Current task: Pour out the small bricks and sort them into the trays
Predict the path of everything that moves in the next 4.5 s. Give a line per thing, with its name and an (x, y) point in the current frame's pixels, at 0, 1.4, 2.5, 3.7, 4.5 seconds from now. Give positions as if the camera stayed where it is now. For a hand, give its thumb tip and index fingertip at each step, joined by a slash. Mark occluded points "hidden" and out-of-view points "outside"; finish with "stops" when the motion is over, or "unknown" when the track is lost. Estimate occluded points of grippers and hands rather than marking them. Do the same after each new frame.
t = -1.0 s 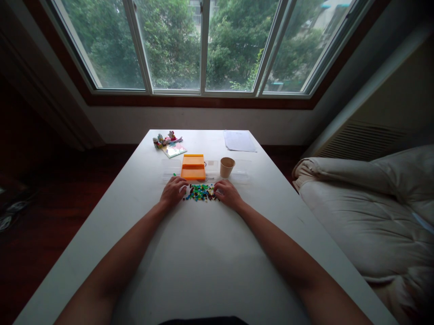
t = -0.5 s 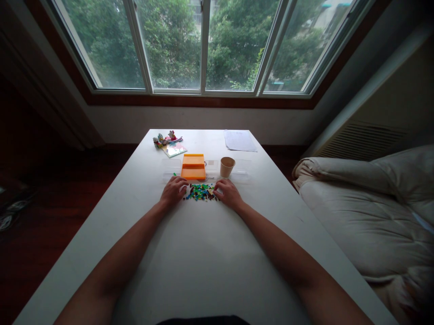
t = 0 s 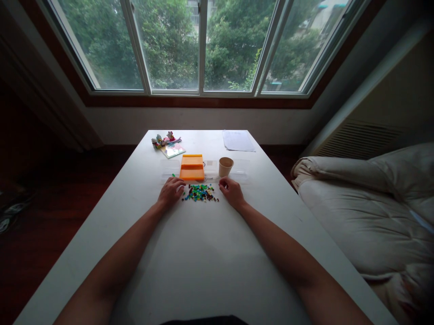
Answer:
tiny blue-green brick: hidden hidden (185, 189) (181, 186) (168, 176)
left hand: (183, 187)/(187, 186) (184, 187)/(187, 186) (183, 189)/(187, 188) (181, 186)/(183, 184) (170, 177)/(169, 171)
right hand: (221, 185)/(220, 185) (231, 177)/(230, 176) (225, 183)/(221, 181) (223, 185)/(219, 184) (222, 185)/(218, 184)

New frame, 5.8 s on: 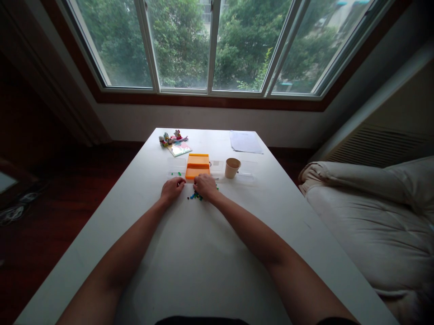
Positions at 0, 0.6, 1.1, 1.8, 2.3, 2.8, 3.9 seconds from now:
small dark brick: hidden (212, 183) (245, 174) stops
left hand: (184, 183)/(186, 183) (184, 183)/(186, 184) (184, 184)/(187, 183) (190, 187)/(198, 184) (194, 189)/(198, 188) (194, 191)/(195, 191) (181, 177)/(181, 175)
right hand: (194, 185)/(195, 184) (215, 184)/(211, 182) (247, 173)/(245, 171) (231, 182)/(228, 180) (230, 183)/(226, 181) (219, 190)/(216, 190) (218, 190)/(215, 191)

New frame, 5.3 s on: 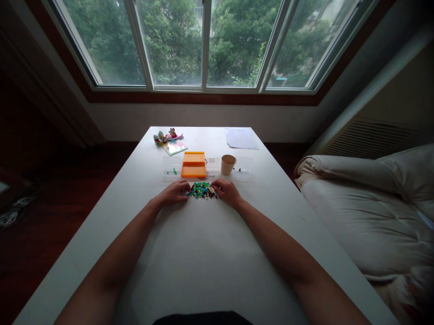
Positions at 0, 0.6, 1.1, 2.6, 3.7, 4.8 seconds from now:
small brown brick: (187, 191) (185, 188) (183, 182) (193, 165) stops
left hand: (187, 197)/(189, 193) (187, 190)/(188, 189) (183, 184)/(186, 184) (189, 183)/(192, 175) (185, 194)/(187, 193) (191, 193)/(193, 193)

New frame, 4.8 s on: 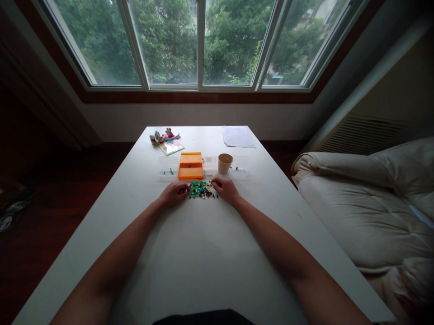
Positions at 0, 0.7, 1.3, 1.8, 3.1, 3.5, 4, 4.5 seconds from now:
small green brick: hidden (188, 191) (174, 179) (168, 171) stops
small brown brick: hidden hidden hidden hidden hidden hidden (204, 188) (211, 182)
left hand: (187, 193)/(189, 193) (189, 196)/(190, 196) (179, 179)/(178, 178) (171, 175)/(170, 168) (183, 184)/(186, 184) stops
right hand: (213, 184)/(211, 184) (213, 184)/(211, 184) (213, 184)/(212, 184) (214, 184)/(212, 184) (204, 192)/(203, 192) (203, 194)/(201, 193) (203, 194)/(202, 194) (213, 183)/(213, 183)

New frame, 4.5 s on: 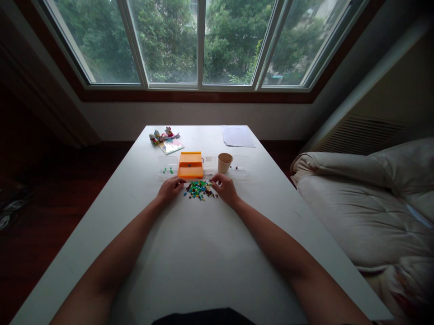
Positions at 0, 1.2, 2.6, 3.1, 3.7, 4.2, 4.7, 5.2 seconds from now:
small green brick: hidden hidden hidden (190, 186) (170, 171) stops
small brown brick: (211, 181) (231, 168) hidden hidden hidden hidden hidden hidden
left hand: (183, 184)/(186, 184) (190, 189)/(197, 185) (192, 188)/(197, 185) (191, 186)/(196, 183) (171, 176)/(174, 172) (186, 195)/(186, 193) (182, 193)/(183, 193) (179, 192)/(181, 192)
right hand: (213, 182)/(212, 182) (234, 170)/(232, 168) (230, 171)/(227, 171) stops

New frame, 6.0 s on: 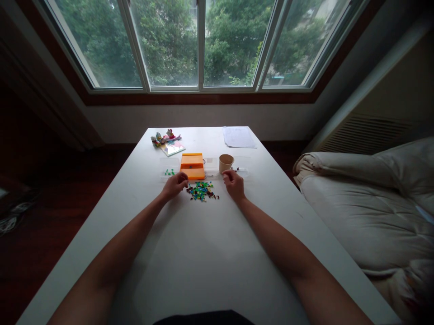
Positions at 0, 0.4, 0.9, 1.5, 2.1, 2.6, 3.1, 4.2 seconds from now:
small dark brown brick: (186, 181) (188, 170) hidden hidden hidden hidden hidden hidden
small dark brown brick: hidden hidden hidden (189, 186) (187, 175) (189, 176) hidden hidden
left hand: (188, 182)/(188, 181) (186, 170)/(187, 168) (189, 181)/(191, 181) (189, 186)/(190, 185) (186, 177)/(188, 172) (187, 179)/(190, 177) (192, 183)/(194, 183) (194, 184)/(194, 184)
right hand: (226, 175)/(223, 175) (225, 176)/(222, 175) (216, 183)/(213, 183) stops

